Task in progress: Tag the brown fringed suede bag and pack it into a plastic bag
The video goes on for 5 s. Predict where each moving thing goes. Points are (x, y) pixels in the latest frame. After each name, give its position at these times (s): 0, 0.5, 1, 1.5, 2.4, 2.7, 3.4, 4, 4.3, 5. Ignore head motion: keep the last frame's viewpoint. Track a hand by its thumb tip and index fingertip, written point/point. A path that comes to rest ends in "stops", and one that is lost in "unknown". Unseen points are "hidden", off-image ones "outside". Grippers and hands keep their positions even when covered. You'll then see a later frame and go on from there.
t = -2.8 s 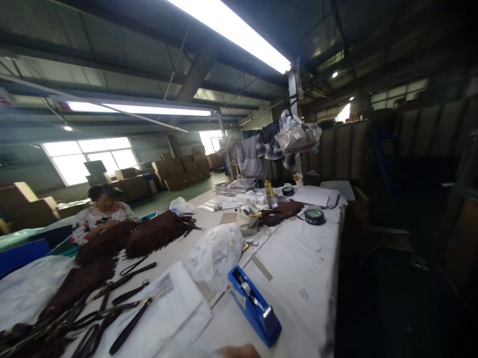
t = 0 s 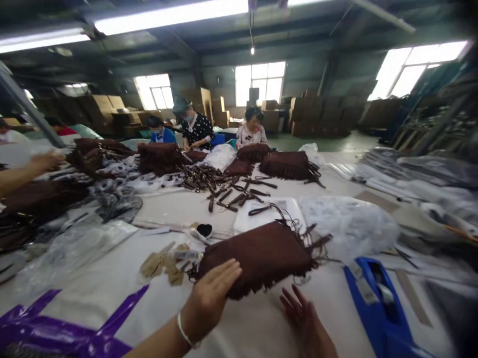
brown fringed suede bag: (258, 257) (279, 332) (264, 285) (280, 314) (271, 315) (278, 315) (280, 326) (276, 321) (274, 318) (277, 315)
kraft paper hang tag: hidden hidden hidden (221, 302) (221, 302) (221, 302) (221, 302) (201, 310) outside (221, 341)
left hand: (223, 293)/(241, 276) (265, 294)/(264, 281) (250, 270)/(253, 267) outside (201, 314)/(206, 314) outside (245, 354)/outside (200, 316)/(201, 319) outside (223, 311)/(228, 303)
right hand: (309, 313)/(297, 298) (328, 339)/(314, 327) (321, 320)/(317, 302) outside/(367, 356) (245, 349)/(241, 344) (228, 301)/(221, 296) outside/(231, 336) outside/(226, 353) outside/(228, 347) outside/(234, 356)

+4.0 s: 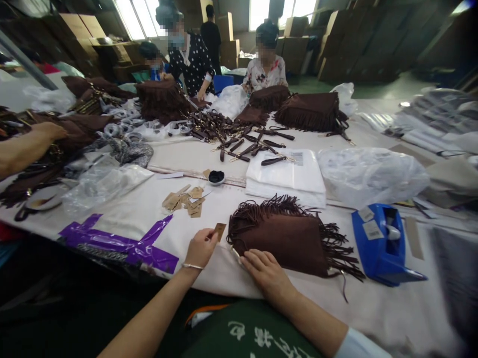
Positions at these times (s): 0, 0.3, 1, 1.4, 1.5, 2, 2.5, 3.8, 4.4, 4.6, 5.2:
kraft paper hang tag: (219, 232) (204, 269) (236, 251) (252, 242) (250, 244) (250, 246) (247, 253) stops
left hand: (218, 235)/(218, 237) (205, 272)/(204, 267) (238, 232)/(242, 228) (226, 222)/(225, 222) (215, 220)/(214, 220) (243, 236)/(245, 232) (227, 213)/(234, 210) (249, 229)/(249, 220) (249, 200)/(246, 197) (235, 189)/(231, 189) (252, 203)/(255, 211)
right hand: (249, 271)/(240, 258) (254, 266)/(242, 255) (257, 281)/(248, 259) (254, 268)/(248, 247) (258, 263)/(248, 245) (260, 253)/(248, 242) (262, 262)/(245, 250) (268, 282)/(259, 264) (262, 281)/(252, 266) stops

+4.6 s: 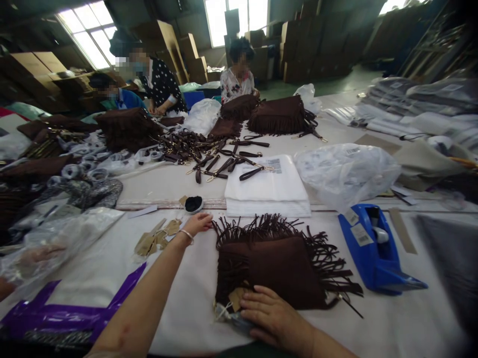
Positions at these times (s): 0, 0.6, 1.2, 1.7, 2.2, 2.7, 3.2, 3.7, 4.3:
brown fringed suede bag: (273, 271) (268, 271) (273, 271) (265, 268) (282, 272) (267, 279) (266, 277) (262, 272) (262, 288)
left hand: (212, 218)/(209, 219) (231, 233)/(237, 240) (238, 292)/(247, 286) (301, 307)/(313, 289) (306, 319)/(325, 315) (233, 261)/(236, 250) (246, 226)/(245, 236) (263, 224)/(270, 229) (243, 292)/(252, 292)
right hand: (253, 337)/(241, 318) (252, 336)/(240, 318) (261, 342)/(247, 325) (359, 316)/(328, 309) (353, 264)/(318, 255) (288, 299)/(283, 260) (312, 235)/(299, 247) (283, 221)/(272, 229) (286, 260)/(274, 246)

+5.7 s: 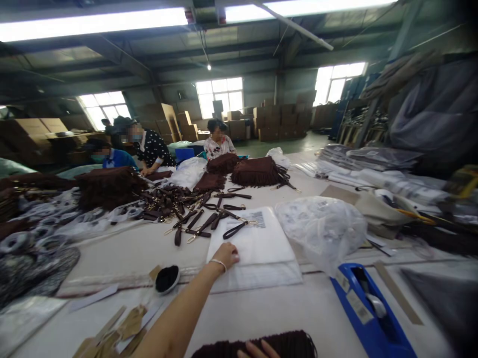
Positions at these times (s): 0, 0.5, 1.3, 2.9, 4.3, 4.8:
brown fringed suede bag: hidden (263, 343) (263, 343) (263, 343) outside outside
clear plastic packaging bag: (252, 244) (250, 241) (251, 248) (259, 273) (260, 340) outside
left hand: (237, 256)/(237, 253) (239, 253)/(237, 261) (259, 264)/(256, 258) (207, 312)/(217, 297) outside outside

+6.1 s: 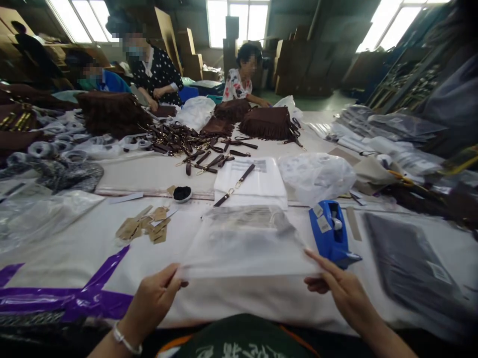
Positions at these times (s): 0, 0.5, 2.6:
brown fringed suede bag: (246, 229) (250, 240) (255, 243)
clear plastic packaging bag: (246, 242) (250, 252) (258, 256)
left hand: (182, 276)/(188, 272) (193, 305)/(219, 283) (293, 335)/(304, 318)
right hand: (322, 270)/(311, 251) (308, 307)/(285, 287) (319, 296)/(311, 277)

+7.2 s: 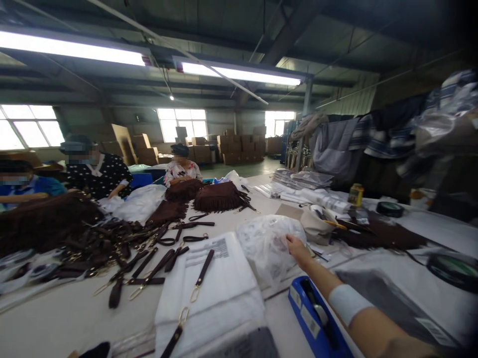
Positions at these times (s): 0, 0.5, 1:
clear plastic packaging bag: (235, 345) (235, 345) (261, 311)

